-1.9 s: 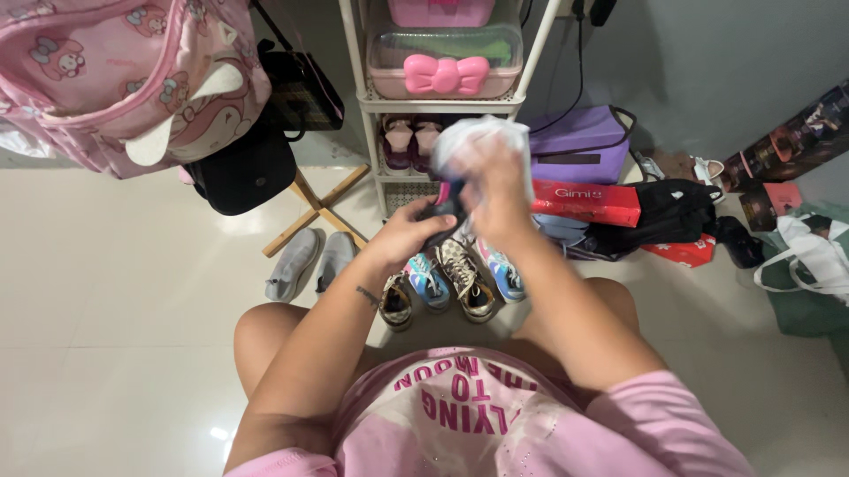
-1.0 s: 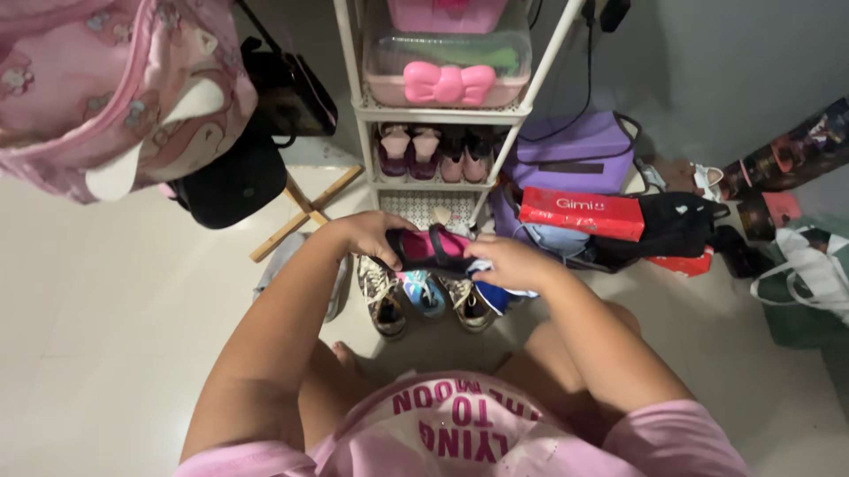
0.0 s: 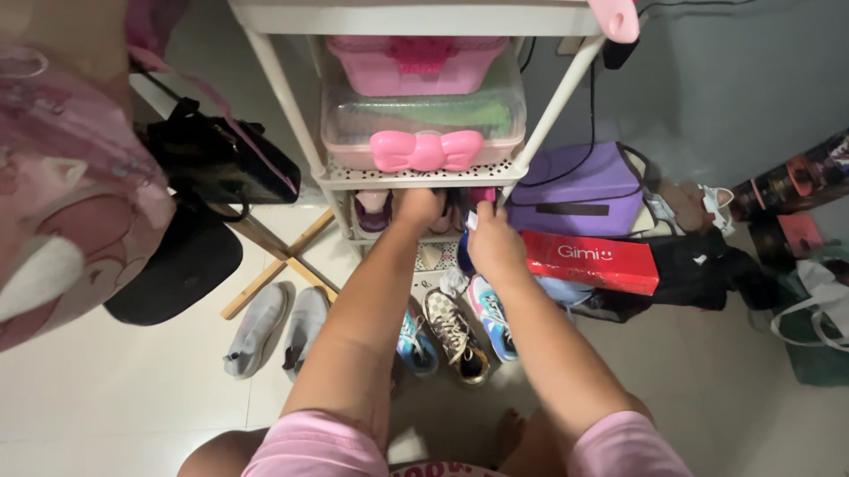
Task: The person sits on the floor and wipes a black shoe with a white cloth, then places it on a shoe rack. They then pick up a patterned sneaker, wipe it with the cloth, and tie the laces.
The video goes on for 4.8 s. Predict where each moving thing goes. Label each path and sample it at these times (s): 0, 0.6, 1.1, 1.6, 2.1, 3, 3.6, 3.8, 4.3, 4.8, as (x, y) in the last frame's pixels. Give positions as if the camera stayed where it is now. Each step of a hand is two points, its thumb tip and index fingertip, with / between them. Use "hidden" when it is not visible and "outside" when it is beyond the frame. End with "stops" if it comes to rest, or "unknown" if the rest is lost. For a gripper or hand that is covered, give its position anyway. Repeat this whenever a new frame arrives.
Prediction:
white and blue cloth: (467, 246) (454, 213) (453, 216) (464, 251) (483, 324) (494, 374) (476, 399) (470, 408) (461, 337) (443, 464)
brown and cream patterned sneaker: (456, 337) (456, 337) (456, 337) (456, 337) (456, 337) (456, 337) (456, 337) (447, 330) (441, 322) (387, 317)
left hand: (443, 189)/(432, 178) (444, 173)/(440, 164) (440, 175)/(443, 184) (443, 218)/(435, 188) (353, 300)/(340, 266) (351, 349)/(351, 320) (342, 363)/(342, 334) (355, 360)/(354, 334) (398, 318)/(382, 318) (370, 334)/(405, 324)
right hand: (473, 227)/(483, 210) (467, 191)/(470, 184) (467, 180)/(470, 175) (474, 236)/(473, 198) (481, 308)/(473, 299) (486, 355)/(484, 351) (468, 385)/(463, 384) (454, 383)/(451, 382) (448, 325)/(448, 302) (452, 450)/(454, 435)

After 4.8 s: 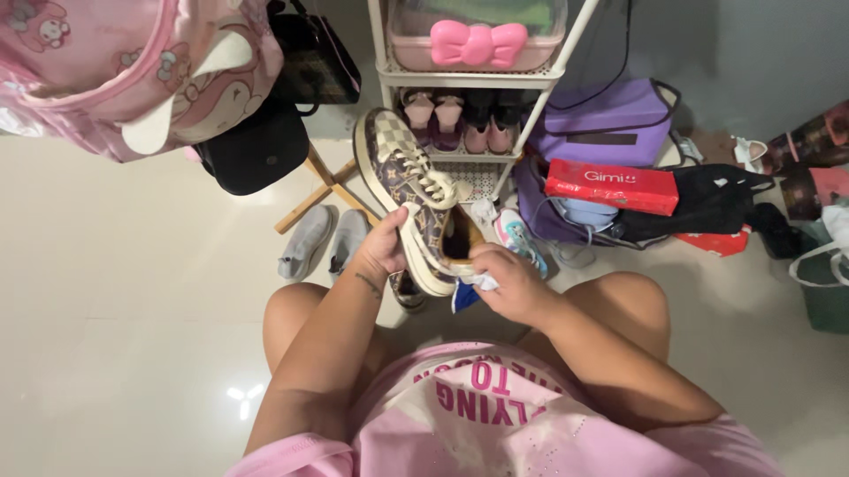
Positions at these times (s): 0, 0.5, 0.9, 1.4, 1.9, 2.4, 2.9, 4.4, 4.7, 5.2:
white and blue cloth: (470, 289) (452, 152) (460, 107) (449, 132) (503, 136) (492, 108) (541, 146) (524, 200) (445, 198) (535, 188)
brown and cream patterned sneaker: (418, 199) (442, 250) (452, 225) (448, 233) (448, 221) (452, 214) (439, 193) (394, 166) (412, 171) (421, 184)
left hand: (406, 205)/(434, 205) (435, 223)/(444, 215) (448, 229)/(449, 214) (439, 225)/(459, 221) (421, 222)/(454, 217) (428, 222)/(459, 217) (410, 185)/(448, 192) (353, 162)/(410, 149) (381, 174)/(443, 170) (380, 175)/(436, 172)
right hand: (476, 282)/(480, 264) (458, 210)/(445, 183) (463, 136)/(458, 121) (453, 169)/(437, 151) (527, 128)/(509, 126) (489, 127)/(484, 123) (528, 165)/(519, 155) (515, 227)/(508, 197) (453, 256)/(442, 227) (533, 205)/(526, 187)

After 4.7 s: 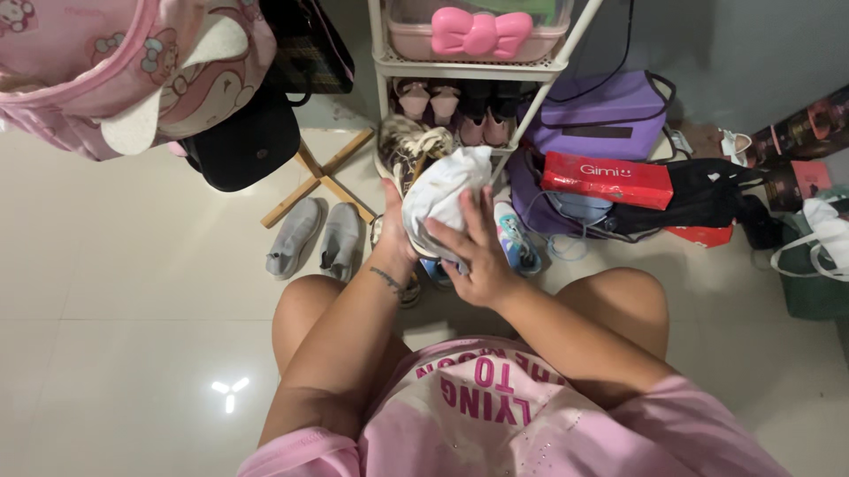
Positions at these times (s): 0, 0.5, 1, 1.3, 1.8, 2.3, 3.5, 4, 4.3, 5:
white and blue cloth: (446, 196) (538, 187) (476, 196) (500, 192) (493, 176) (506, 139) (507, 173) (510, 145) (568, 162) (588, 307)
brown and cream patterned sneaker: (414, 172) (423, 185) (466, 210) (460, 192) (465, 207) (458, 176) (478, 152) (487, 207) (495, 200) (556, 208)
left hand: (382, 175)/(445, 171) (381, 176)/(438, 173) (417, 191)/(416, 177) (463, 217)/(441, 202) (440, 217)/(421, 223) (428, 209)/(404, 218) (459, 208)/(429, 205) (473, 265)/(451, 259) (466, 265)/(439, 262) (540, 286)/(536, 273)
right hand: (454, 255)/(443, 226) (536, 203)/(529, 186) (463, 218)/(468, 205) (528, 167)/(524, 175) (492, 211)/(483, 177) (501, 162)/(500, 130) (508, 193)/(520, 162) (531, 153)/(527, 147) (581, 130)/(576, 129) (576, 299)/(563, 260)

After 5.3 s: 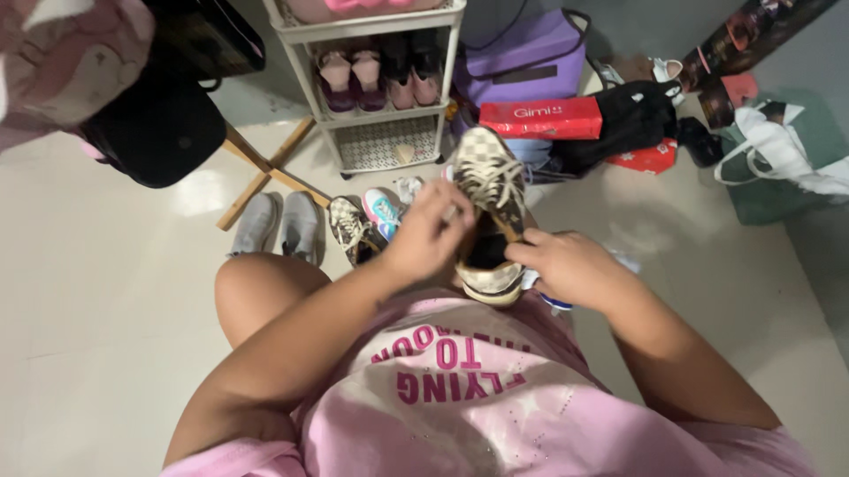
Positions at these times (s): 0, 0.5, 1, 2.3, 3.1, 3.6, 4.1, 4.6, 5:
white and blue cloth: (547, 289) (595, 302) (555, 302) (524, 312) stops
brown and cream patterned sneaker: (490, 212) (490, 218) (503, 214) (507, 213) (503, 214) (505, 214) (499, 214) (507, 215) (512, 220)
left hand: (471, 222)/(463, 216) (485, 203)/(473, 197) (478, 175)/(477, 177) (462, 187)/(468, 186) (492, 137)/(496, 157) (517, 162)/(525, 165) (503, 145)/(511, 151) (517, 114)/(546, 119) (542, 147)/(559, 146)
right hand: (535, 285)/(513, 252) (580, 270)/(565, 231) (554, 285)/(559, 261) (550, 205)/(558, 206) (551, 184)/(550, 181) (536, 147)/(535, 141) (527, 159)/(524, 156) (571, 127)/(570, 136) (552, 116)/(540, 107)

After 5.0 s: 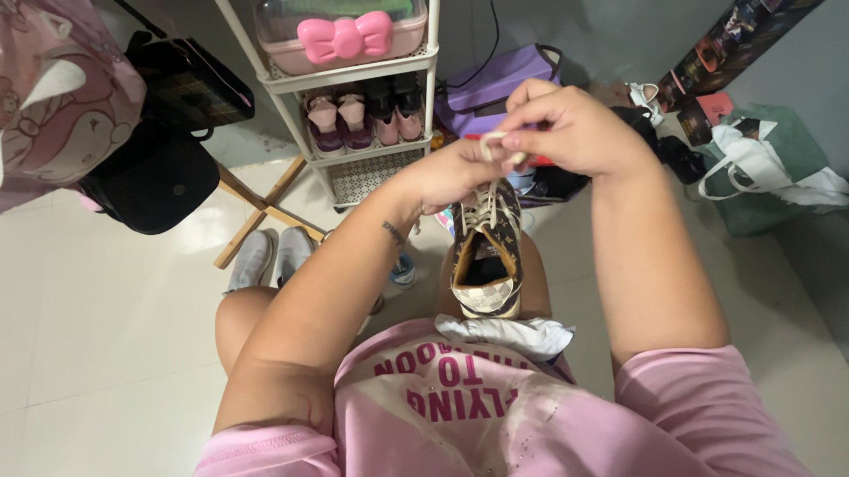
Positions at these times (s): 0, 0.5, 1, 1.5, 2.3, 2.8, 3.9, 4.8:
brown and cream patterned sneaker: (487, 241) (483, 238) (483, 237) (486, 234) (492, 239) (490, 231) (501, 231) (507, 234)
left hand: (509, 171)/(526, 169) (496, 137)/(513, 152) (491, 136)/(514, 149) (490, 174)/(462, 170) (480, 153)/(508, 162) (362, 182)/(375, 216) (489, 229)/(482, 227) (485, 204)/(485, 220)
right hand: (515, 143)/(504, 134) (517, 162)/(496, 137) (543, 141)/(532, 143) (525, 164)/(526, 182) (562, 151)/(556, 176) (669, 166)/(652, 197) (519, 221)/(525, 218) (550, 230)/(550, 225)

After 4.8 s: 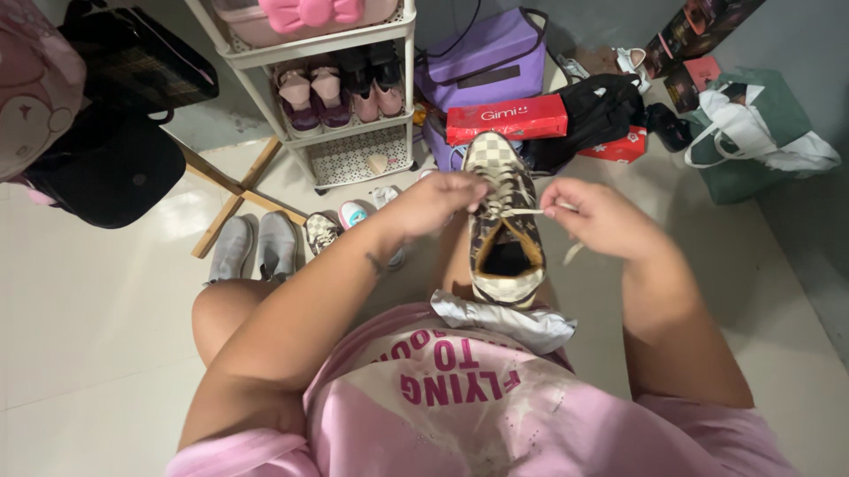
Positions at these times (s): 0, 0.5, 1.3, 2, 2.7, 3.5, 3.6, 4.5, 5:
left hand: (479, 189)/(479, 206) (514, 185)/(528, 192) (499, 183)/(492, 170) (504, 181)/(496, 180) (499, 198)/(509, 188) (505, 202)/(509, 186) (501, 201)/(506, 192) (442, 248)/(439, 241) (450, 221)/(442, 205)
right hand: (546, 214)/(546, 209) (536, 163)/(538, 154) (524, 203)/(515, 189) (510, 195)/(519, 188) (512, 190)/(519, 185) (516, 185)/(520, 183) (520, 181)/(522, 182) (555, 190)/(559, 191) (529, 276)/(526, 247)

